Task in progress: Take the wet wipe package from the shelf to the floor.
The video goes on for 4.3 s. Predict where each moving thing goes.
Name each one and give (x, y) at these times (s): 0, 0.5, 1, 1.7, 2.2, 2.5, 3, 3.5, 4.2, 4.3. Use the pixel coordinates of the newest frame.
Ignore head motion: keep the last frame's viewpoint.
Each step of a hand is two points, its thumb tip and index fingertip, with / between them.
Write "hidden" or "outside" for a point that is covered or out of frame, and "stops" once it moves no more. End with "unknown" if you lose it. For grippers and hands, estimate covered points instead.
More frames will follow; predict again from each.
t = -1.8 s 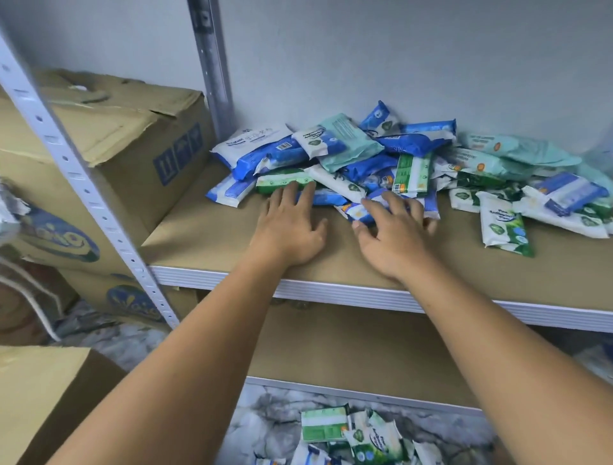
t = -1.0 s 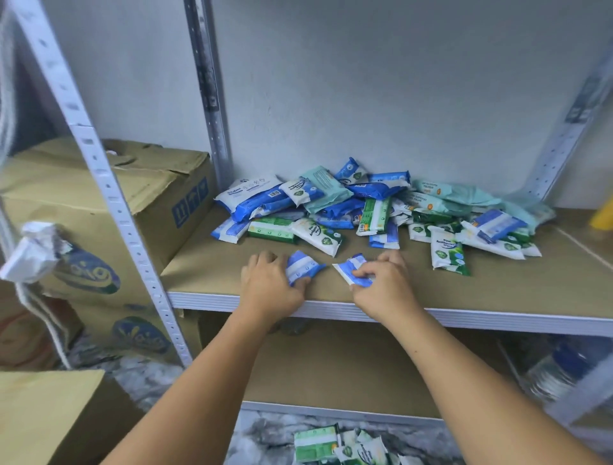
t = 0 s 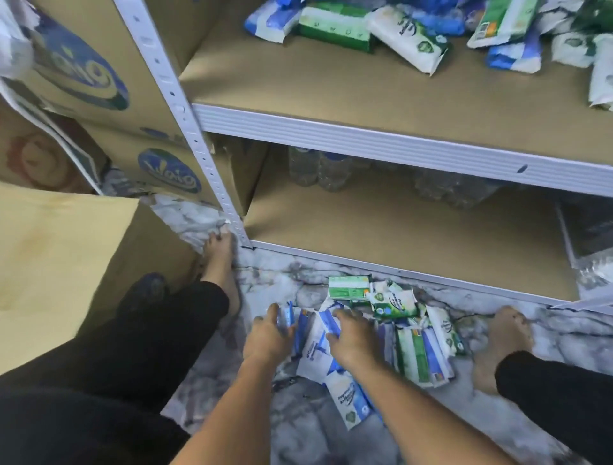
small blue wipes pack: (330, 321) (331, 302) (322, 299) (311, 296) stops
green and white wipes pack: (335, 25) (335, 25) (335, 25) (335, 25) (350, 37) (351, 54) (369, 137) (361, 279) (365, 301) (365, 298)
white and green wipes pack: (408, 38) (408, 38) (408, 38) (408, 38) (418, 56) (424, 63) (478, 158) (430, 300) (408, 314) (409, 312)
left hand: (294, 322)/(279, 309) (310, 320)/(285, 297) (349, 271)/(316, 240) (348, 67)/(341, 17) (350, 44)/(336, 13) (362, 50)/(334, 24) (402, 148)/(358, 120) (364, 297)/(351, 272) (356, 308)/(358, 284) (361, 305)/(357, 279)
right hand: (329, 330)/(336, 310) (326, 314)/(334, 295) (381, 263)/(379, 249) (417, 68)/(440, 19) (429, 69)/(449, 48) (428, 63)/(451, 62) (502, 175)/(504, 164) (437, 317)/(444, 319) (425, 333)/(427, 307) (425, 333)/(433, 304)

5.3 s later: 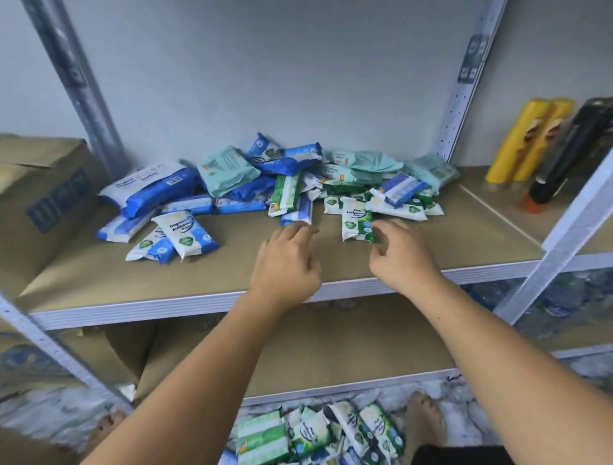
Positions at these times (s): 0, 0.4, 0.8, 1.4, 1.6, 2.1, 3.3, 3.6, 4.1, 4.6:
small blue wipes pack: (298, 212) (300, 207) (302, 239) (338, 357) (341, 399) (352, 464) outside stops
white and green wipes pack: (357, 221) (351, 213) (354, 242) (407, 321) (402, 379) (390, 461) outside stops
small blue wipes pack: (401, 189) (401, 189) (401, 189) (401, 189) (401, 189) (401, 189) (401, 189) (401, 189) (394, 202) (356, 220)
white and green wipes pack: (397, 209) (397, 209) (397, 209) (397, 209) (397, 209) (397, 209) (397, 209) (397, 209) (409, 224) (414, 233)
left hand: (310, 259)/(315, 233) (318, 231)/(304, 213) (302, 255)/(289, 238) (337, 379)/(328, 342) (350, 417)/(334, 374) outside/(340, 435) (359, 286)/(367, 264) (383, 233)/(382, 207) (393, 215)/(375, 215) (354, 240)/(337, 234)
right hand: (376, 250)/(372, 224) (340, 224)/(350, 228) (357, 262)/(362, 248) (406, 336)/(417, 316) (402, 396)/(409, 378) outside/(396, 458) (420, 263)/(409, 245) (428, 233)/(426, 210) (398, 228)/(411, 213) (411, 243)/(418, 231)

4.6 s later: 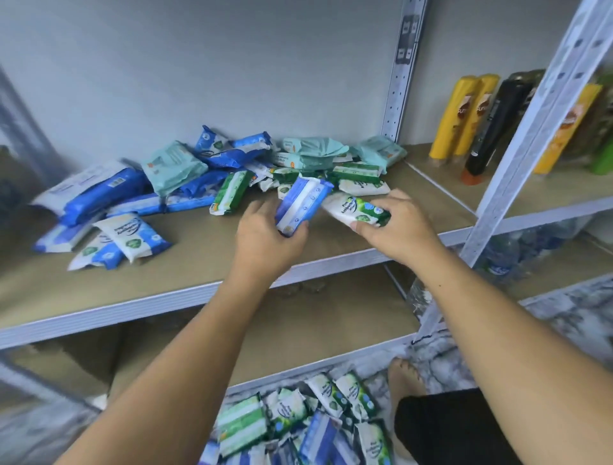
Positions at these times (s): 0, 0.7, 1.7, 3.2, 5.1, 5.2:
small blue wipes pack: (302, 204) (308, 374) (308, 414) hidden (306, 411) (306, 411)
white and green wipes pack: (356, 211) (363, 370) (357, 422) hidden hidden hidden
green and white wipes pack: (296, 174) (296, 174) (296, 174) (299, 173) (312, 445) (312, 443)
green and white wipes pack: (355, 174) (355, 174) (355, 174) (351, 170) (357, 432) (354, 424)
left hand: (300, 224)/(285, 220) (312, 396)/(299, 393) (306, 420)/(286, 400) (304, 170)/(282, 168) (322, 455)/(302, 423) (323, 450)/(299, 420)
right hand: (351, 221)/(361, 209) (362, 384)/(381, 393) (356, 416)/(365, 417) (348, 174)/(362, 163) (355, 419)/(373, 420) (346, 421)/(361, 427)

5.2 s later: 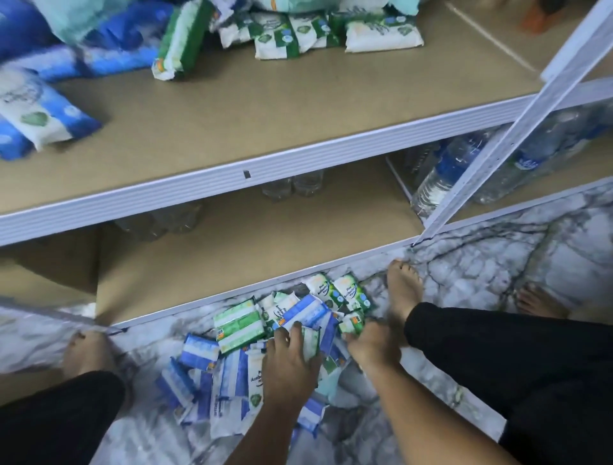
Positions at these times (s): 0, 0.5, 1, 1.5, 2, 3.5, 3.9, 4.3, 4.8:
green and white wipes pack: (309, 342) hidden hidden hidden hidden (299, 360) stops
green and white wipes pack: (351, 324) hidden hidden hidden hidden (359, 341) stops
white and green wipes pack: (277, 43) (277, 43) (275, 39) (273, 45) (264, 65) (309, 414) (296, 430) stops
white and green wipes pack: (383, 35) (383, 35) (382, 32) (372, 42) (375, 70) (336, 397) (340, 412) stops
white and blue wipes pack: (43, 108) (43, 108) (43, 108) (43, 108) (43, 108) (43, 108) (43, 108) (43, 108) (26, 108)
left hand: (321, 349)/(296, 324) (347, 129)/(335, 104) (302, 43)/(259, 39) (289, 60)/(251, 56) (276, 72)/(243, 89) (296, 430)/(292, 402) (253, 372)/(254, 376) (101, 277)/(108, 252) (15, 144)/outside
right hand: (344, 323)/(358, 327) (399, 120)/(393, 92) (390, 38)/outside (363, 52)/(378, 38) (368, 77)/(388, 63) (355, 400)/(349, 376) (312, 353)/(322, 361) (179, 211)/(211, 234) (40, 132)/(80, 93)

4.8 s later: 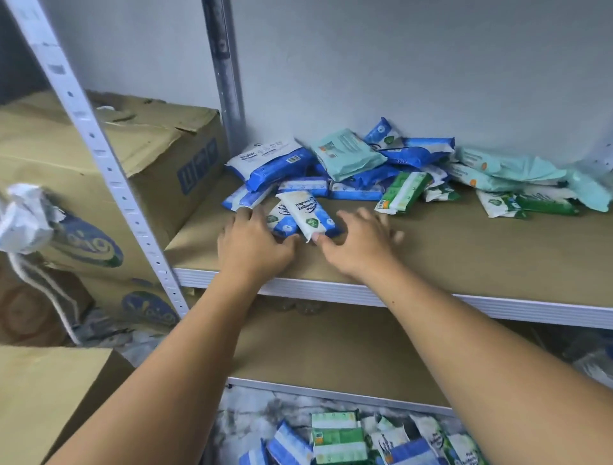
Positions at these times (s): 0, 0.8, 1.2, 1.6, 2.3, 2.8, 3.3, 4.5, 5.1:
white and blue wipes pack: (282, 221) (286, 250) (342, 445) outside outside outside stops
white and blue wipes pack: (308, 214) (349, 246) (411, 424) outside outside outside stops
small blue wipes pack: (245, 197) (245, 197) (245, 197) (245, 197) (245, 197) (245, 197) (245, 197) (255, 259) outside
small blue wipes pack: (304, 186) (304, 186) (304, 186) (304, 186) (304, 186) (304, 186) (304, 186) (320, 254) outside
left hand: (296, 234)/(264, 215) (293, 274)/(275, 274) outside/(324, 452) outside outside (292, 368)/(274, 322) (257, 219)/(237, 194) (254, 277)/(223, 302) outside
right hand: (316, 232)/(338, 211) (348, 273)/(366, 270) (408, 461)/(424, 435) outside outside (345, 343)/(353, 305) (311, 222)/(313, 199) (314, 263)/(335, 255) outside

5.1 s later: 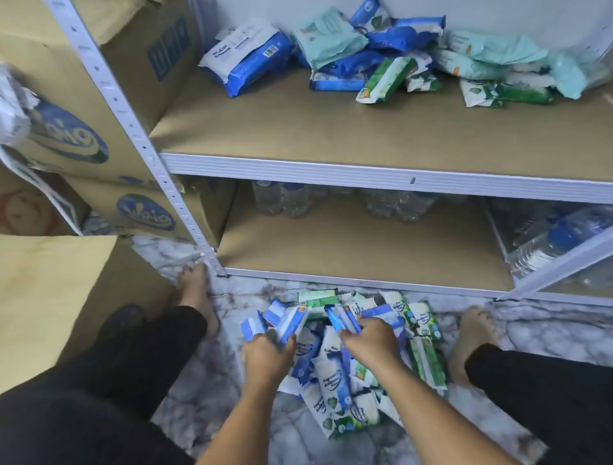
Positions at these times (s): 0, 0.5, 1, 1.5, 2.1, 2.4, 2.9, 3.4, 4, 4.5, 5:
small blue wipes pack: (342, 319) (329, 334) (328, 339) hidden hidden hidden hidden hidden hidden hidden hidden
small blue wipes pack: (338, 82) (338, 82) (338, 82) (338, 82) (338, 82) (343, 80) (347, 82) (336, 106) (345, 305) (316, 338) (316, 339)
green and white wipes pack: (385, 80) (385, 80) (385, 80) (385, 80) (382, 79) (393, 82) (399, 81) (387, 87) (400, 299) (351, 339) (345, 337)
left hand: (293, 334)/(278, 350) (289, 349)/(276, 332) (295, 313)/(281, 303) (267, 172)/(266, 153) (327, 89)/(309, 74) (330, 78)/(315, 82) (342, 87)/(317, 88) (334, 117)/(306, 107) (348, 325)/(328, 332) (323, 352)/(302, 324) (332, 351)/(302, 323)
right hand: (342, 331)/(356, 339) (332, 356)/(338, 337) (330, 312)/(342, 293) (354, 176)/(348, 147) (357, 95)/(377, 66) (374, 102)/(394, 84) (383, 91)/(418, 76) (376, 104)/(395, 88) (390, 317)/(406, 300) (351, 350)/(365, 328) (348, 338)/(365, 320)

